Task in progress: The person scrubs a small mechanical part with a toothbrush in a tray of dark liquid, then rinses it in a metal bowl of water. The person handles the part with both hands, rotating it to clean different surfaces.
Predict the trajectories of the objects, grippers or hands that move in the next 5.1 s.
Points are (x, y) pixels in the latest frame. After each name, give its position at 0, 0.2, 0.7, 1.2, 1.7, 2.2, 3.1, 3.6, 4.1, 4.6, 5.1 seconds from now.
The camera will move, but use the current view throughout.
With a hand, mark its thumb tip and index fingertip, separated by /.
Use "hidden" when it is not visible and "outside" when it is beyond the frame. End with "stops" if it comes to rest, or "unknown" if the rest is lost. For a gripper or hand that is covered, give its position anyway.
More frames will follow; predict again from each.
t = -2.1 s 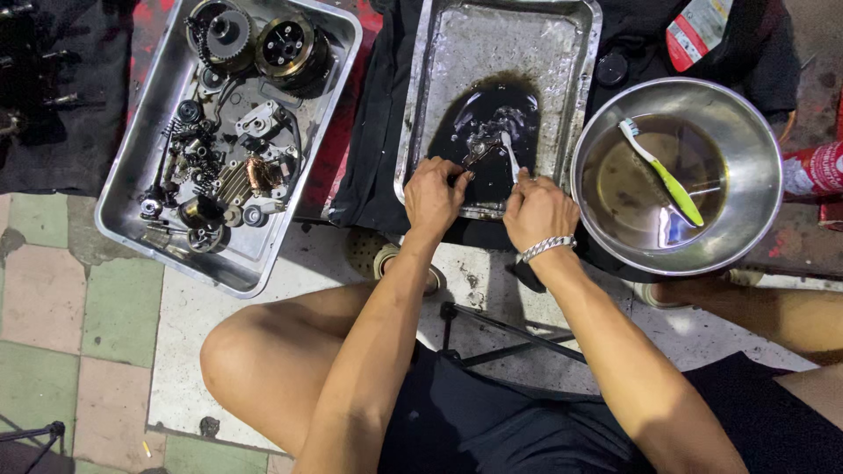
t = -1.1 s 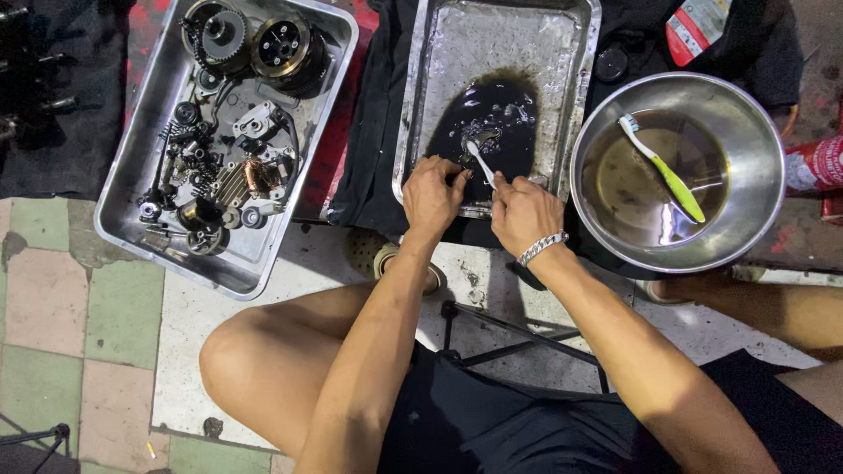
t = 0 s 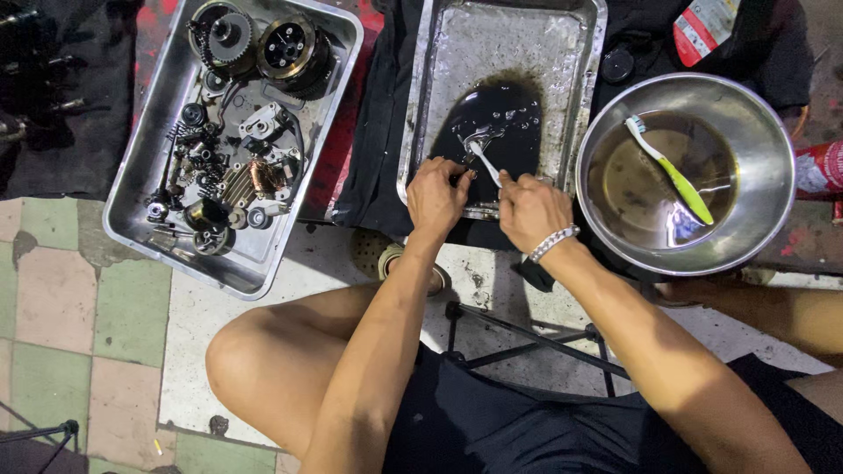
white toothbrush: (493, 170) (517, 159) (501, 167) (499, 174) (502, 174) (493, 169) (515, 163) (508, 179) (519, 185) (524, 196) (517, 183)
small dark metal engine part: (476, 149) (479, 148) (473, 150) (473, 152) (473, 152) (478, 150) (477, 148) (477, 128) (447, 129) (463, 168) (461, 168)
left hand: (472, 174)/(460, 172) (471, 174)/(461, 173) (472, 174)/(461, 172) (471, 175)/(461, 173) (469, 175)/(459, 172) (470, 173)/(459, 170) (470, 173)/(459, 171) (470, 144)/(474, 124) (452, 124)/(437, 115) (461, 171)/(446, 167) (457, 177)/(446, 172)
right hand: (504, 193)/(501, 178) (526, 180)/(523, 165) (513, 189)/(510, 178) (513, 194)/(509, 181) (515, 197)/(512, 195) (502, 193)/(501, 170) (518, 184)/(521, 167) (510, 203)/(516, 185) (519, 206)/(526, 194) (526, 216)/(531, 198) (518, 204)/(525, 187)

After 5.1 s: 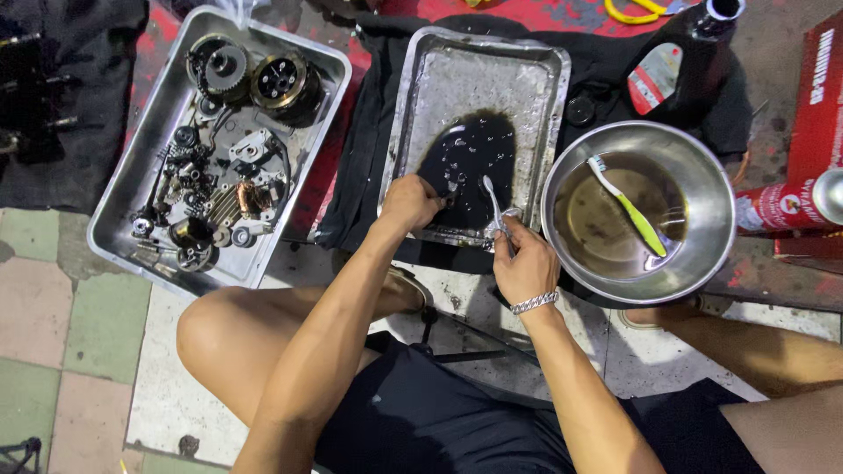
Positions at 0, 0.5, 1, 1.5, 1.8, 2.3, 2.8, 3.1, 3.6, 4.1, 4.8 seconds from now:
white toothbrush: (498, 213) (480, 217) (478, 206) (474, 216) (475, 220) (485, 216) (479, 218) (477, 216) (491, 221) stops
left hand: (443, 204)/(433, 198) (446, 192)/(430, 204) (447, 184)/(438, 198) (441, 183)/(427, 192) (436, 185)/(423, 193) (438, 187)/(424, 196) stops
right hand: (499, 234)/(506, 217) (486, 234)/(486, 214) (483, 229)/(480, 211) (484, 242)/(477, 220) (489, 245)/(479, 223) (491, 233)/(488, 218) (482, 234)/(479, 219) (482, 235)/(478, 218) (495, 239)/(495, 222) stops

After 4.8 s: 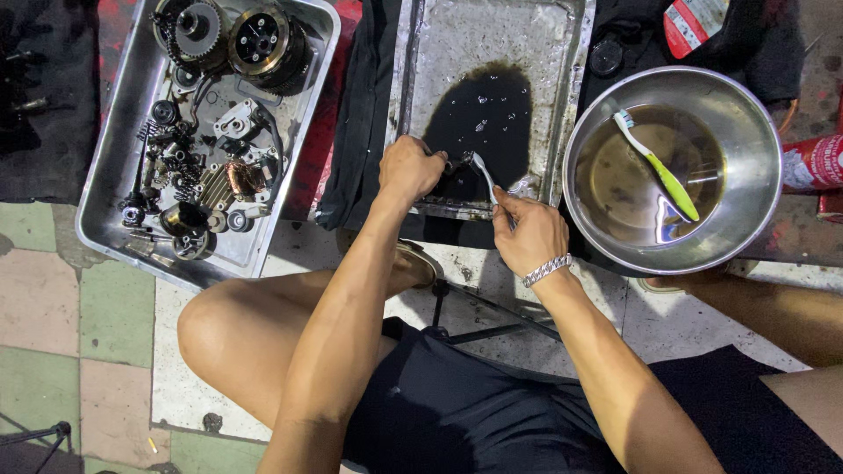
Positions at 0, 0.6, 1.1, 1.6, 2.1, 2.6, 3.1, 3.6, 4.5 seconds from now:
small dark metal engine part: (454, 162) (455, 163) (452, 161) (453, 161) (453, 163) (454, 163) (454, 164) (455, 163) (481, 157)
left hand: (443, 154)/(428, 161) (447, 157)/(431, 162) (440, 154)/(423, 165) (440, 154)/(425, 163) (442, 155)/(427, 163) (443, 154)/(428, 162) (442, 155)/(426, 163) (446, 153)/(429, 163) (476, 190)/(474, 187)
right hand: (497, 209)/(495, 190) (490, 197)/(488, 185) (509, 208)/(497, 184) (506, 203)/(500, 182) (498, 202)/(493, 183) (500, 202)/(496, 182) (492, 205)/(488, 185) (489, 202)/(487, 184) (499, 172)/(494, 167)

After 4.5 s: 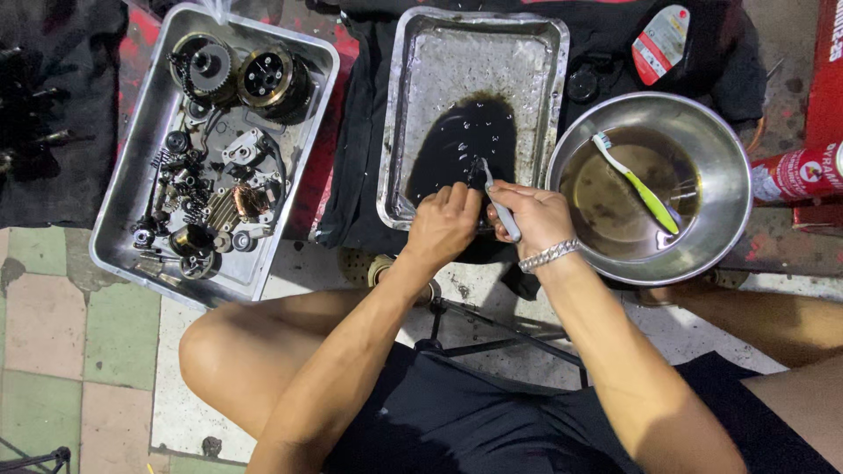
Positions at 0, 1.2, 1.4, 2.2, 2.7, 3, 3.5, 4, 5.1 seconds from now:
white toothbrush: (498, 201) (487, 181) (488, 167) (491, 185) (476, 184) (480, 180) (487, 198) (482, 199) (466, 198)
small dark metal engine part: (476, 175) (428, 156) (434, 154) (445, 164) (451, 167) (457, 167) (448, 156) (457, 164) (448, 159)
left hand: (472, 206)/(469, 203) (420, 149)/(411, 175) (427, 148)/(418, 168) (430, 160)/(426, 181) (437, 158)/(434, 180) (443, 163)/(438, 184) (436, 147)/(432, 170) (443, 157)/(438, 180) (439, 151)/(432, 168)
right hand: (493, 188)/(488, 184) (514, 204)/(492, 189) (506, 196)/(495, 183) (496, 212)/(496, 187) (473, 212)/(477, 194) (478, 203)/(483, 188) (483, 221)/(491, 201) (478, 210)/(482, 188) (468, 228)/(468, 207)

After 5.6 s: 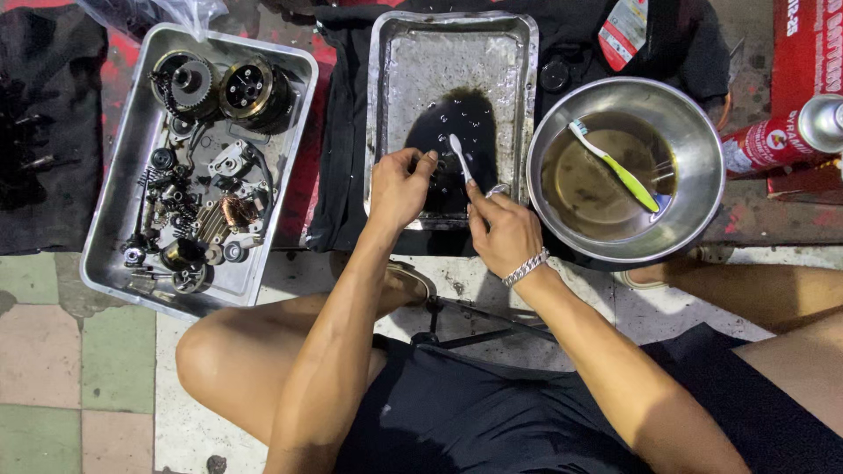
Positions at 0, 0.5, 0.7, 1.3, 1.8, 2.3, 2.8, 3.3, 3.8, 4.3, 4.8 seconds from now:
white toothbrush: (468, 176) (473, 182) (480, 190) (491, 183) (484, 195) (472, 192) (467, 193) (463, 195) (491, 188) (489, 198) (464, 200)
small dark metal engine part: (444, 162) (443, 162) (441, 157) (424, 164) (425, 172) (432, 165) (437, 166) (437, 171) (433, 169) (427, 172) (438, 176)
left hand: (433, 154)/(426, 173) (431, 154)/(427, 175) (429, 151)/(420, 171) (410, 158)/(398, 177) (413, 162)/(400, 184) (421, 151)/(417, 177) (426, 151)/(415, 177) (429, 153)/(419, 178) (423, 175)/(415, 178) (413, 179)/(402, 167) (438, 178)/(435, 188)
right hand: (471, 209)/(467, 184) (471, 205)/(475, 184) (483, 209)/(484, 191) (498, 206)/(497, 181) (496, 218)/(491, 195) (477, 216)/(477, 190) (473, 216)/(473, 194) (470, 219)/(468, 198) (493, 212)/(496, 191) (493, 220)/(496, 201) (469, 226)/(468, 203)

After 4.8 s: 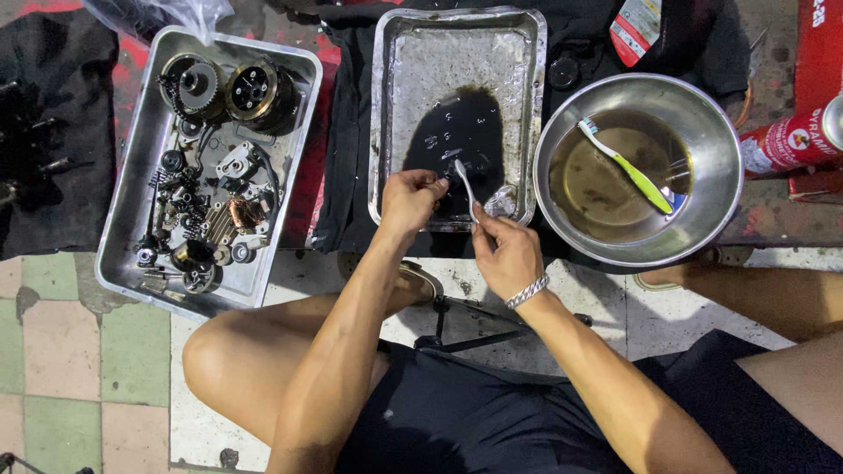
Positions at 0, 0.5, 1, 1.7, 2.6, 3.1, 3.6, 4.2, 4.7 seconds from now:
white toothbrush: (472, 201) (473, 189) (468, 187) (471, 187) (481, 179) (483, 181) (475, 191) (481, 192) (470, 187)
left hand: (446, 180)/(442, 190) (446, 174)/(447, 177) (444, 171)/(445, 174) (443, 171)/(440, 174) (448, 174)/(447, 180) (446, 176)/(446, 180) (453, 177)/(453, 185) (424, 179)/(418, 178) (428, 175)/(431, 179)
right hand: (476, 228)/(476, 205) (477, 217)/(477, 195) (473, 214)/(474, 192) (474, 221)/(473, 193) (482, 202)/(482, 190) (484, 204)/(486, 188) (475, 211)/(478, 192) (484, 213)/(482, 194) (473, 210)/(473, 195)

